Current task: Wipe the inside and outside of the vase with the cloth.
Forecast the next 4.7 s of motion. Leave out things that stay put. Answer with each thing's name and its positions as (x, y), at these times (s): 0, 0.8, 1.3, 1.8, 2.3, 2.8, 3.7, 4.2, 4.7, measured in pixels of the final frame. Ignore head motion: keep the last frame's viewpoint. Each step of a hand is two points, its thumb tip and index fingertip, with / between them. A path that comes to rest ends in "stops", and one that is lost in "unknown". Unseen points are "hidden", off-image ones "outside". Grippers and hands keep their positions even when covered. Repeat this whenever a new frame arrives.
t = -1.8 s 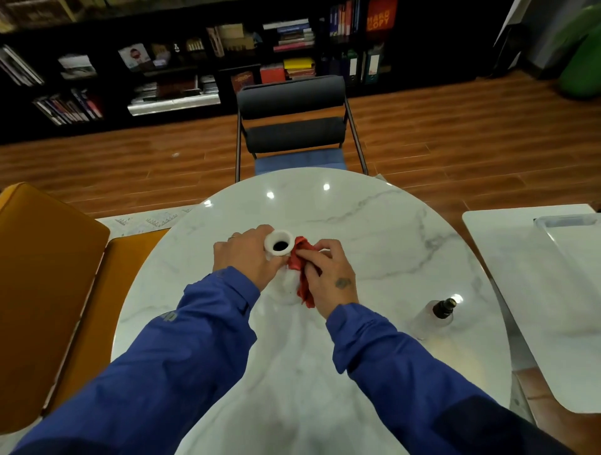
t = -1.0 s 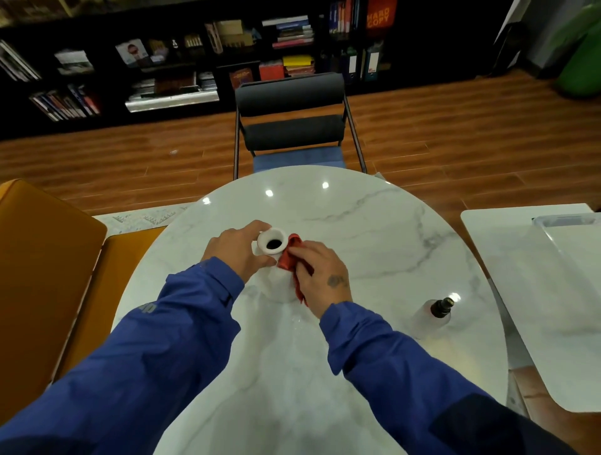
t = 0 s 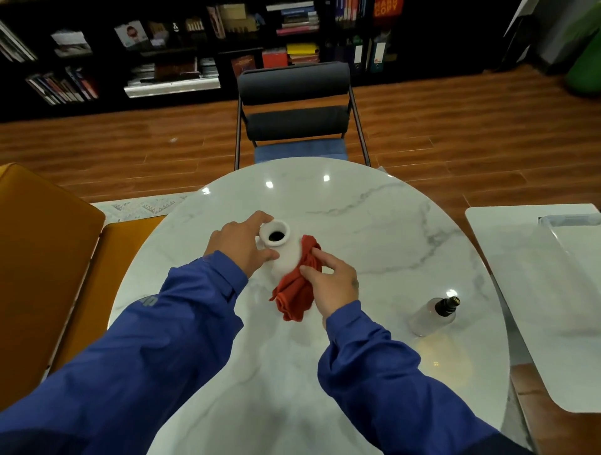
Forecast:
red cloth: (297, 281) (303, 295) (303, 250) (302, 251) (300, 261) (294, 286) (305, 326) (315, 305) (321, 289)
left hand: (278, 252)/(269, 221) (284, 247)/(265, 223) (285, 247)/(266, 226) (285, 247)/(262, 230) (265, 250)/(261, 227) (275, 253)/(265, 224) (296, 244)/(275, 231) (291, 240)/(259, 241) (292, 243)/(266, 223)
right hand: (304, 269)/(313, 252) (308, 284)/(312, 266) (310, 248)/(299, 228) (309, 245)/(294, 231) (289, 262)/(292, 258) (279, 296)/(269, 290) (305, 327)/(307, 306) (318, 304)/(311, 293) (329, 295)/(319, 284)

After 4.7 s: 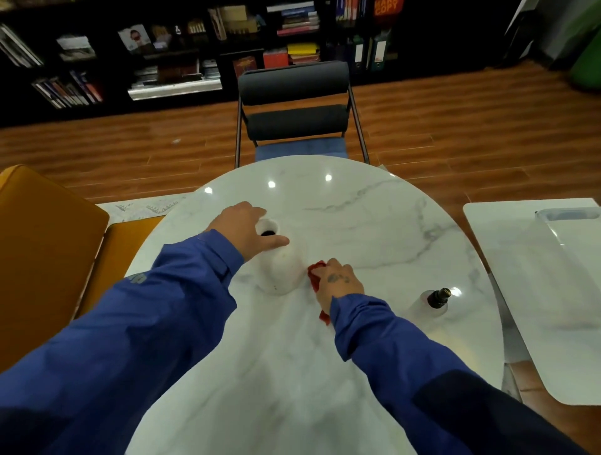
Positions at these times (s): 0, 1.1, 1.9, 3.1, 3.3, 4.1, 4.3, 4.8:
red cloth: (317, 283) (290, 256) (302, 257) (301, 248) (294, 261) (293, 313) (275, 321) (226, 256)
left hand: (287, 238)/(261, 219) (274, 249)/(268, 223) (274, 248)/(267, 220) (280, 242)/(255, 228) (280, 242)/(254, 229) (275, 240)/(265, 217) (277, 243)/(270, 213) (229, 249)/(207, 218)
right hand: (325, 290)/(315, 279) (301, 250)/(286, 227) (310, 251)/(299, 228) (310, 241)/(292, 221) (303, 266)/(290, 239) (307, 310)/(294, 288) (287, 315)/(271, 293) (226, 251)/(233, 228)

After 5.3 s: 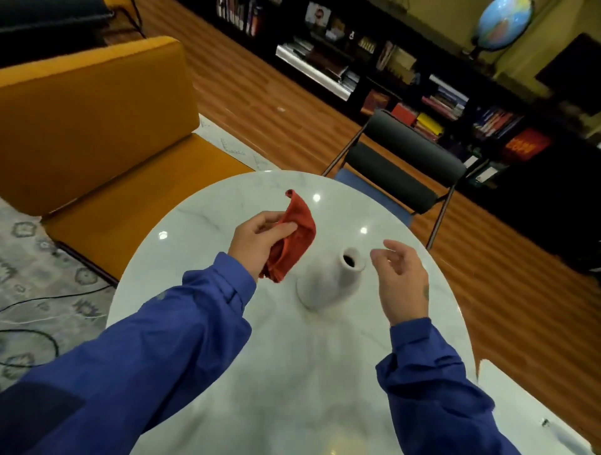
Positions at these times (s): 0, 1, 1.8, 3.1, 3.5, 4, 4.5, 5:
red cloth: (290, 238) (328, 252) (328, 245) (342, 257) (354, 271) (344, 278) (363, 263) (361, 270)
left hand: (295, 226)/(292, 218) (323, 246)/(328, 243) (324, 240)/(331, 236) (347, 277)/(339, 255) (346, 272)/(339, 264) (337, 272)/(336, 264) (350, 280)/(340, 259) (347, 279)/(338, 254)
right hand: (375, 249)/(385, 237) (338, 281)/(354, 259) (338, 282)/(355, 257) (353, 270)/(352, 246) (367, 277)/(350, 259) (352, 266)/(347, 259) (371, 256)/(356, 249) (360, 247)/(340, 264)

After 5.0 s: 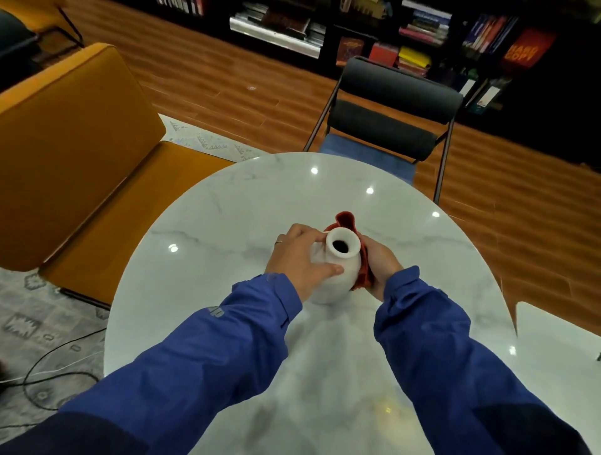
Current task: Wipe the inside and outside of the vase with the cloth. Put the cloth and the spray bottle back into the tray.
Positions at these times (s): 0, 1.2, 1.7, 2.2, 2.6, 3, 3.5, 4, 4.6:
red cloth: (360, 250) (266, 278) (319, 230) (290, 303) (340, 332) (284, 296) (363, 333) outside outside
left hand: (343, 266)/(328, 239) (272, 257)/(272, 246) (323, 221)/(332, 225) (298, 283)/(297, 293) (328, 340)/(327, 330) (275, 298)/(273, 293) (366, 303)/(376, 294) outside outside
right hand: (351, 225)/(336, 248) (350, 287)/(348, 268) (333, 271)/(354, 242) (334, 270)/(355, 244) (337, 277)/(353, 242) (359, 315)/(371, 288) (383, 342)/(388, 312) outside outside

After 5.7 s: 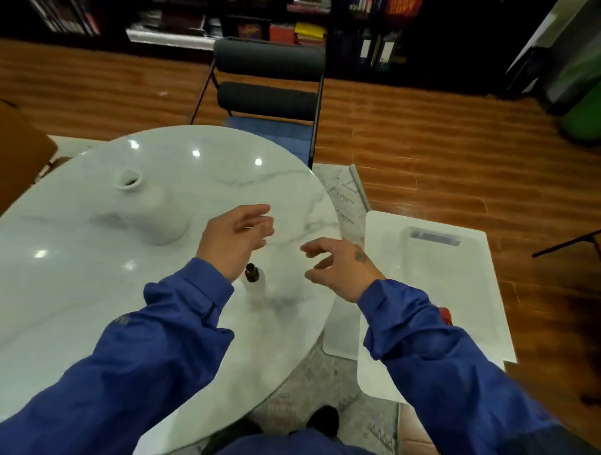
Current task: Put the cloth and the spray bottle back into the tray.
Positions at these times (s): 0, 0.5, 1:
clear spray bottle with black nozzle: (254, 286) (249, 278) (412, 222)
left hand: (269, 227)/(271, 211) (227, 287)/(246, 267) (356, 250)/(366, 236)
right hand: (307, 272)/(301, 247) (244, 287)/(250, 265) (405, 229)/(416, 217)

